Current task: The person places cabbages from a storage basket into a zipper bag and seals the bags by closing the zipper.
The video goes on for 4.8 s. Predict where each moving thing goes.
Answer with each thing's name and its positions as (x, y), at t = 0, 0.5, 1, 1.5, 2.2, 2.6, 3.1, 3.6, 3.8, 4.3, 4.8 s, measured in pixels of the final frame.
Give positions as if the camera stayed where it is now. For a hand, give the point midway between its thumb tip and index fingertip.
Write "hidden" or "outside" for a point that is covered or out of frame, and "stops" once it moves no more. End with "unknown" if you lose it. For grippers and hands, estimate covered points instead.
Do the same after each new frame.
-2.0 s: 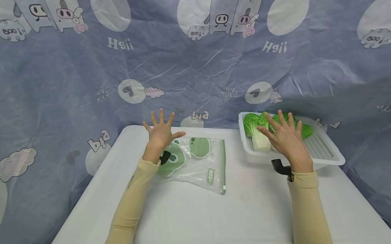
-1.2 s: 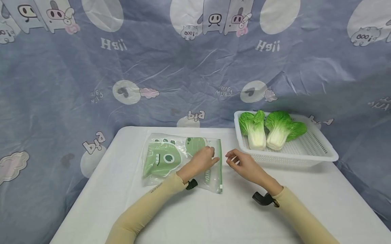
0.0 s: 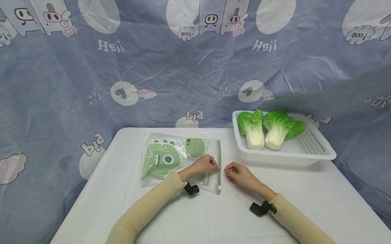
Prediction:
right hand: (231, 173) (231, 173) (230, 172) (224, 166) (225, 167) (233, 168) stops

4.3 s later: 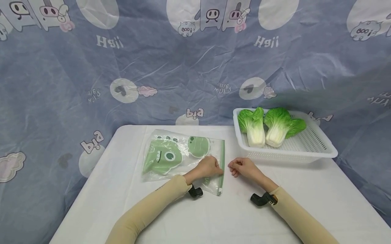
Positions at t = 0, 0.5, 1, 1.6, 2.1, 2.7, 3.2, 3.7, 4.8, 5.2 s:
clear zipper bag with green print: (184, 157) (184, 157) (181, 156) (181, 152) (177, 147) (172, 144) stops
left hand: (223, 173) (224, 174) (218, 165) (216, 163) (209, 145) (190, 127) (199, 134) (205, 138) stops
right hand: (234, 167) (234, 167) (234, 167) (228, 163) (218, 161) (217, 161) (219, 156) (251, 133) (256, 130) (258, 129)

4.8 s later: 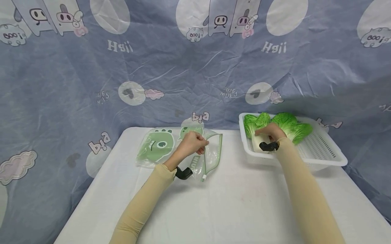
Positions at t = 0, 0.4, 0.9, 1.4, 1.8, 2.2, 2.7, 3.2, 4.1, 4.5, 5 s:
clear zipper bag with green print: (180, 148) (179, 148) (179, 148) (180, 148) (180, 148) (181, 147) (183, 145) (185, 145) (185, 145) (191, 147) (205, 140)
green and white cabbage: (258, 132) (259, 132) (261, 126) (270, 119) (262, 123) (229, 137) (215, 148) (213, 152) (211, 154) (210, 150) (215, 137)
left hand: (212, 145) (212, 144) (212, 142) (213, 140) (213, 139) (213, 136) (212, 134) (212, 138) (212, 138) (210, 131) (193, 122)
right hand: (262, 135) (265, 134) (270, 130) (278, 121) (264, 124) (233, 140) (218, 151) (217, 149) (229, 150) (227, 138) (237, 128)

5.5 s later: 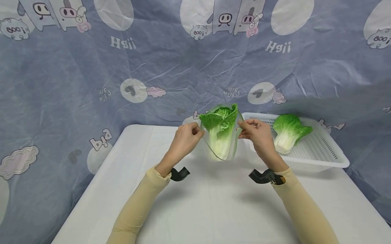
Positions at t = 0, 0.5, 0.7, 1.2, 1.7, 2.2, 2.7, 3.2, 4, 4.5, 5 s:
clear zipper bag with green print: (214, 137) (216, 129) (215, 127) (216, 127) (217, 130) (216, 135) (216, 135) (215, 137) (190, 121) (188, 133) (195, 147)
green and white cabbage: (221, 131) (218, 116) (219, 112) (224, 105) (224, 106) (223, 108) (210, 147) (210, 150) (187, 138) (179, 137) (174, 140)
left hand: (207, 134) (204, 113) (201, 106) (203, 100) (200, 98) (203, 100) (202, 103) (211, 105) (184, 85) (199, 104) (225, 134)
right hand: (244, 123) (248, 115) (249, 114) (258, 105) (255, 108) (254, 106) (252, 108) (250, 114) (274, 111) (299, 126) unknown

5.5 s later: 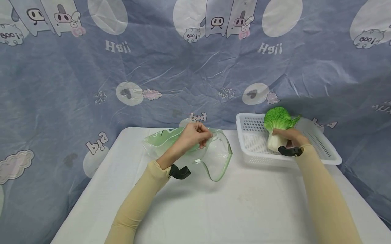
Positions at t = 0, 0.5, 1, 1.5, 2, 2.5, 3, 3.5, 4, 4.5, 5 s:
green and white cabbage: (279, 129) (280, 117) (269, 121) (225, 138) (215, 149) (213, 150) (214, 151) (215, 152) (216, 152) (215, 150) (214, 149)
left hand: (216, 136) (215, 134) (216, 132) (215, 126) (214, 127) (211, 131) (213, 131) (212, 134) (215, 134) (210, 128) (210, 125)
right hand: (280, 135) (285, 120) (263, 127) (227, 145) (217, 155) (220, 154) (222, 156) (224, 156) (224, 158) (230, 156) (232, 150)

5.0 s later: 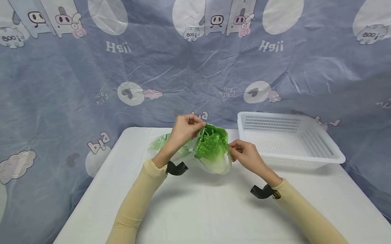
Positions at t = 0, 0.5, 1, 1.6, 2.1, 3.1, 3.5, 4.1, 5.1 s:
clear zipper bag with green print: (191, 148) (202, 144) (207, 145) (211, 142) (207, 139) (211, 142) (211, 142) (210, 140) (201, 143)
green and white cabbage: (167, 144) (189, 153) (197, 154) (202, 153) (199, 153) (205, 158) (205, 160) (201, 162) (184, 158)
green and white cabbage: (213, 148) (213, 133) (218, 129) (225, 119) (216, 117) (220, 119) (219, 117) (217, 139) (204, 143)
left hand: (209, 124) (197, 118) (202, 132) (199, 118) (189, 111) (192, 106) (190, 105) (192, 106) (198, 111)
right hand: (233, 149) (243, 134) (249, 131) (259, 121) (250, 125) (252, 122) (252, 119) (244, 117) (239, 120)

